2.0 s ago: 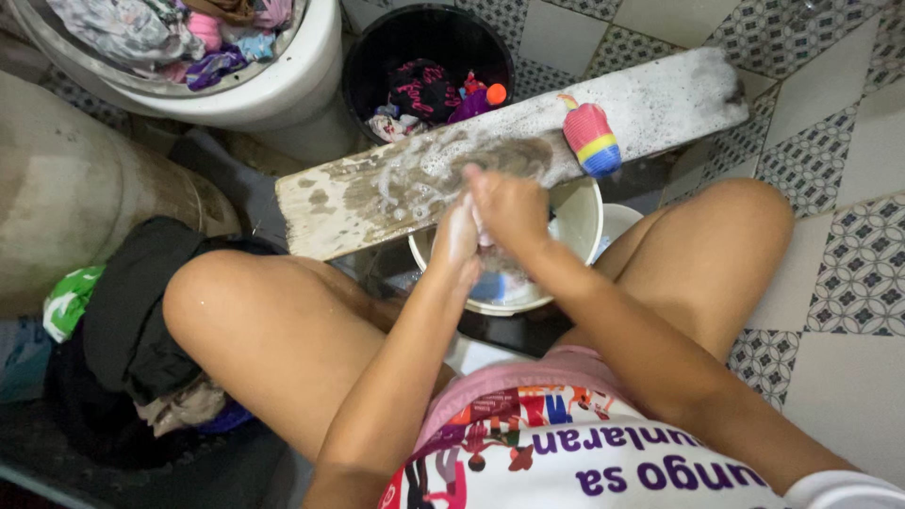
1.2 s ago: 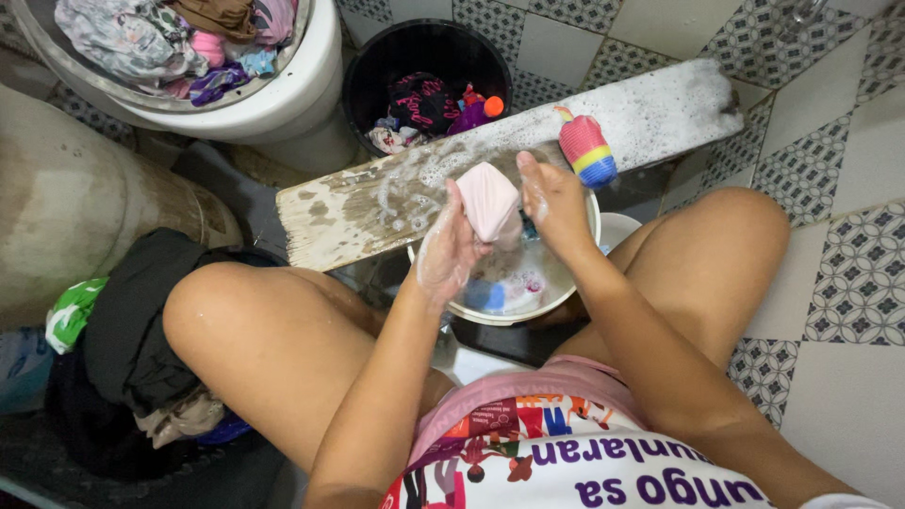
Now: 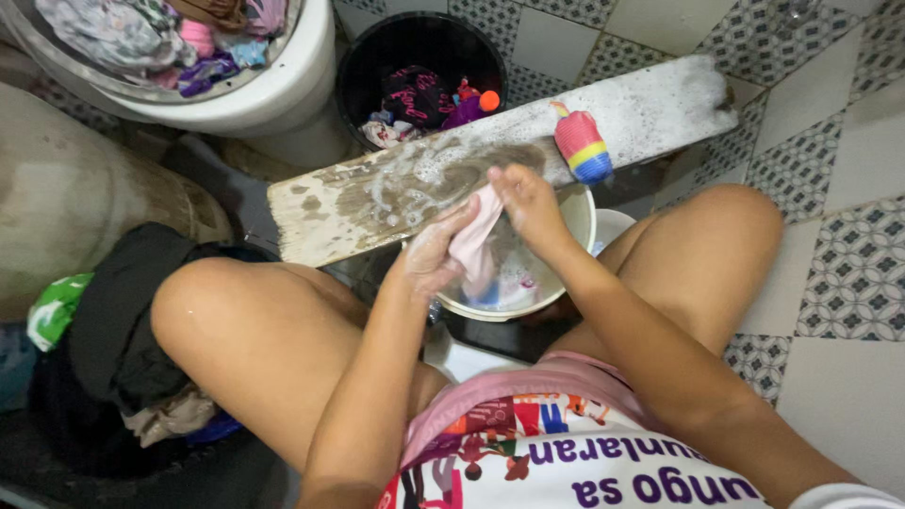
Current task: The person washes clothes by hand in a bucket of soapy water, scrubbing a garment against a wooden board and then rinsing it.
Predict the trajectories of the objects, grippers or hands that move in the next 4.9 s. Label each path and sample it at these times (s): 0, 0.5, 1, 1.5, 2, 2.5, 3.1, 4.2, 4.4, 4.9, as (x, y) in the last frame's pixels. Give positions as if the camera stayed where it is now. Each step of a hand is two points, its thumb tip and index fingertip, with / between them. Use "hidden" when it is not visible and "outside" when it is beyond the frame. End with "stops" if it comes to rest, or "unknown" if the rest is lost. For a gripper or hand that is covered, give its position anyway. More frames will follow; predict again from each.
pale pink sock: (478, 238) (482, 261) (473, 245) (475, 254) (453, 246) (484, 250) (443, 251) (470, 189) (450, 233) (476, 197)
left hand: (473, 199)/(494, 193) (463, 200)/(475, 210) (454, 194)/(481, 202) (458, 204)/(477, 209) (457, 200)/(480, 205) (455, 187)/(489, 194) (450, 204)/(462, 204) (432, 187)/(442, 177) (454, 196)/(472, 194) (422, 180)/(445, 188)
right hand: (493, 175)/(501, 198) (458, 196)/(471, 212) (477, 178)/(486, 193) (455, 190)/(471, 208) (446, 218)/(453, 212) (485, 184)/(500, 198) (416, 241)/(432, 238) (512, 170)/(517, 156) (457, 206)/(452, 188) (528, 162)/(518, 169)

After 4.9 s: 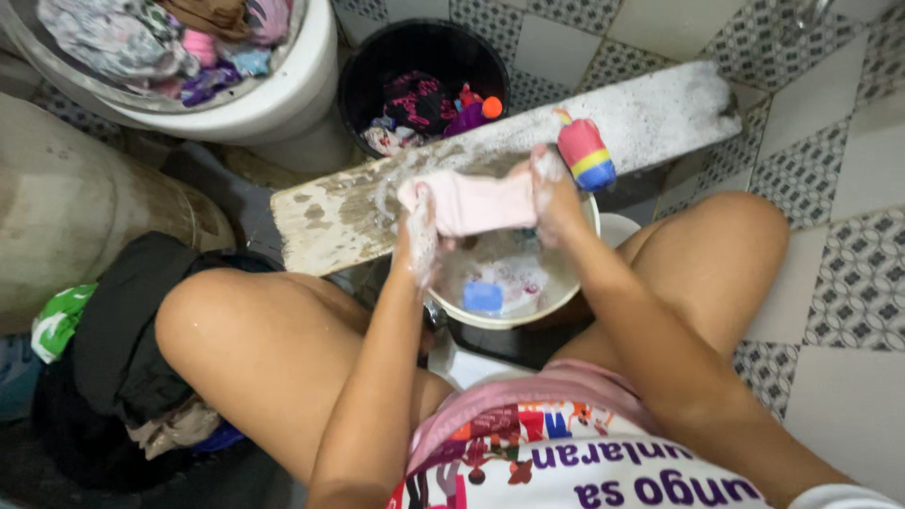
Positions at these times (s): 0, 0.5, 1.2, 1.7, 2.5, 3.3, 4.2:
pale pink sock: (475, 202) (507, 248) (474, 255) (485, 237) (483, 208) (465, 246) (476, 212)
left hand: (421, 186)/(444, 194) (484, 223)/(493, 244) (466, 234)/(468, 258) (466, 221)/(476, 204) (464, 199)/(476, 196) (463, 197)/(495, 205) (442, 191)/(458, 192)
right hand: (527, 167)/(517, 174) (533, 241)/(539, 243) (515, 270)/(524, 272) (451, 226)/(450, 242) (503, 160)/(492, 193) (457, 229)/(457, 227) (521, 159)/(517, 182)

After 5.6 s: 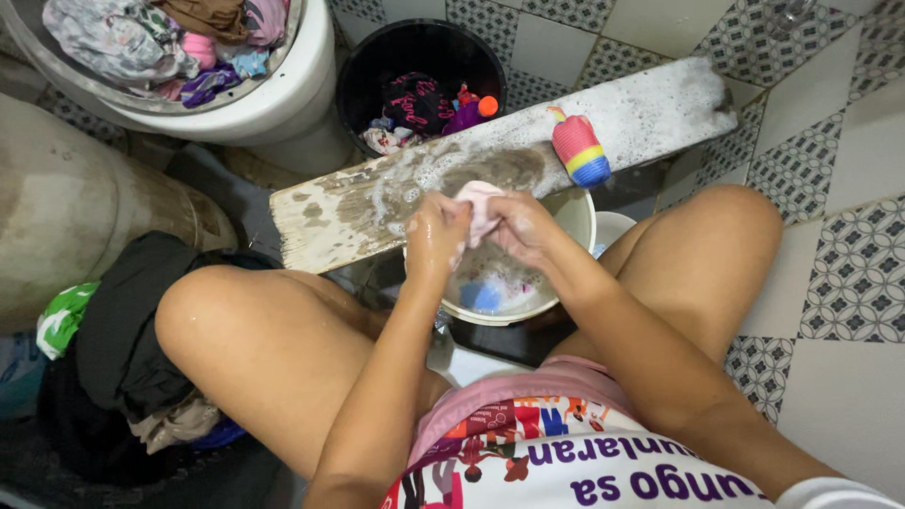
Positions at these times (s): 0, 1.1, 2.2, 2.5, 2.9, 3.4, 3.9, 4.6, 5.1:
pale pink sock: (478, 206) (474, 233) (496, 226) (488, 219) (487, 233) (490, 225) (453, 255) (476, 190) (465, 196)
pink, yellow and blue mesh soap pouch: (580, 150) (580, 150) (580, 150) (580, 150) (580, 150) (580, 150) (580, 150) (584, 160) (494, 170)
left hand: (466, 206)/(452, 211) (465, 204)/(471, 212) (467, 231)/(469, 201) (464, 224)/(481, 211) (479, 226)/(488, 216) (441, 191)/(506, 206) (457, 200)/(487, 199) (422, 192)/(440, 183) (409, 197)/(436, 192)
right hand: (483, 212)/(466, 201) (485, 216)/(487, 190) (497, 210)/(479, 212) (495, 223)/(499, 213) (509, 218)/(468, 215) (493, 217)/(476, 212) (479, 192)/(475, 186) (513, 139)/(528, 133) (481, 177)/(474, 151)

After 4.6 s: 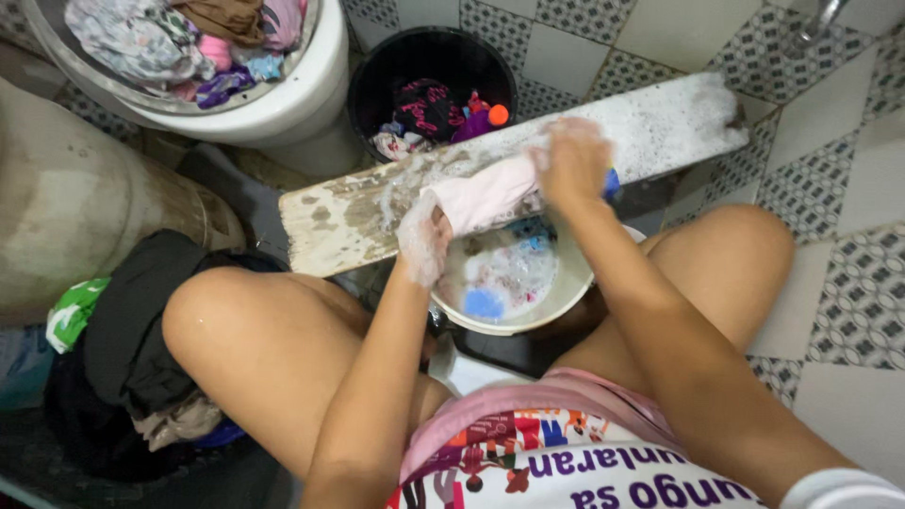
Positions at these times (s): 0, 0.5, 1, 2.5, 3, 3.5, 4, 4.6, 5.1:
pale pink sock: (484, 194) (473, 199) (480, 176) (516, 168) (498, 184) (470, 160) (456, 198) (371, 147) (287, 65)
pink, yellow and blue mesh soap pouch: (594, 167) (503, 174) (537, 168) (470, 197) (629, 146) (623, 151) stops
left hand: (430, 193)/(448, 185) (416, 198)/(444, 194) (434, 164)/(439, 161) (452, 213)/(444, 210) (449, 213)/(443, 208) (458, 196)/(448, 192) (427, 169)/(441, 176) (339, 96)/(342, 109) (343, 124)/(319, 89)
right hand: (523, 143)/(539, 138) (489, 180)/(484, 155) (523, 185)/(523, 162) (491, 189)/(492, 157) (536, 154)/(551, 135) (488, 143)/(486, 130) (461, 171)/(462, 172) (375, 156)/(371, 132) (355, 136)/(329, 99)

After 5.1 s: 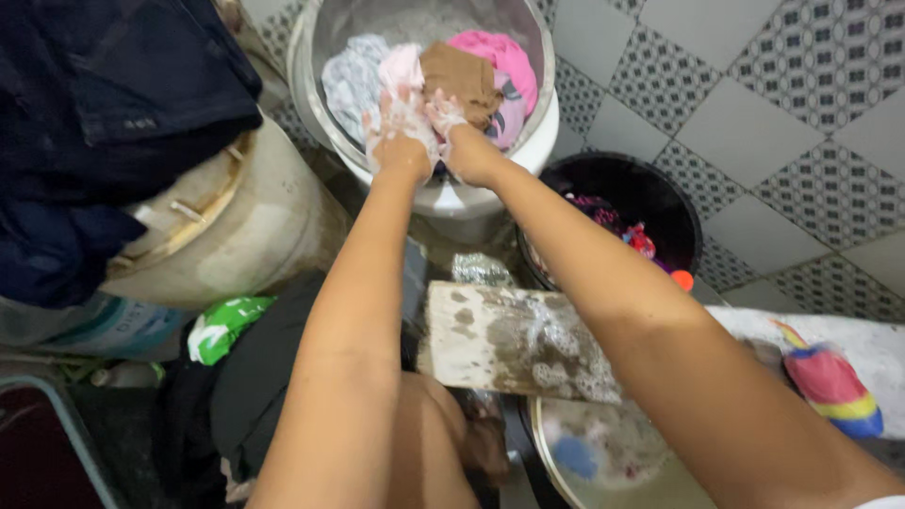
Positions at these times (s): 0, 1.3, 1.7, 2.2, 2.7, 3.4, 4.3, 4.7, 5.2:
pale pink sock: (402, 71) hidden hidden hidden hidden hidden (299, 5) stops
pink, yellow and blue mesh soap pouch: (833, 389) (833, 389) (833, 389) (833, 389) (833, 389) (833, 389) (833, 389) (833, 389) (560, 238)
lilac patterned ruffled garment: (601, 436) (553, 320) (607, 301) (566, 285) (565, 319) (586, 266) (607, 258) (590, 270) (585, 246)
left hand: (440, 137)/(424, 98) (529, 329)/(552, 295) (622, 295)/(633, 278) (547, 247)/(577, 251) (574, 289)/(566, 285) (500, 218)/(496, 225) (595, 242)/(613, 249) (534, 233)/(557, 227) (506, 245)/(532, 239)
right hand: (444, 147)/(429, 108) (574, 328)/(577, 320) (636, 274)/(622, 266) (562, 289)/(586, 274) (576, 295)/(583, 275) (684, 244)/(680, 230) (724, 228)/(720, 225) (683, 184)/(709, 155) (540, 230)/(545, 214)

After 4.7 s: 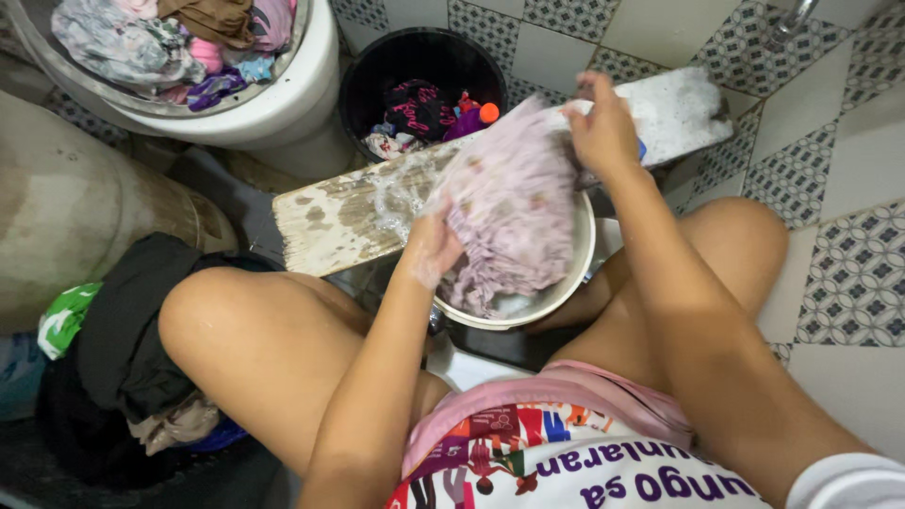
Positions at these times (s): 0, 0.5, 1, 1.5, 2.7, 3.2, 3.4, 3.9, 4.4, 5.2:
pink, yellow and blue mesh soap pouch: (631, 144) (468, 179) (523, 116) (540, 170) (474, 136) (532, 133) (519, 192) (495, 108) (428, 196) (547, 192)
lilac patterned ruffled garment: (506, 209) (503, 194) (483, 202) (487, 201) (477, 212) (482, 196) (476, 193) (466, 194) (495, 181) (473, 192)
left hand: (449, 190)/(471, 180) (433, 212)/(456, 201) (433, 213)/(458, 204) (424, 197)/(462, 192) (421, 209)/(445, 196) (440, 206)/(458, 197) (441, 242)/(437, 229) (412, 208)/(397, 204) (406, 222)/(403, 216) (470, 225)/(461, 221)
right hand: (568, 110)/(582, 78) (455, 186)/(457, 170) (489, 145)/(493, 137) (536, 148)/(540, 133) (442, 183)/(437, 166) (523, 148)/(538, 117) (506, 211)/(537, 177) (483, 131)/(493, 109) (435, 195)/(431, 184) (528, 208)/(559, 174)

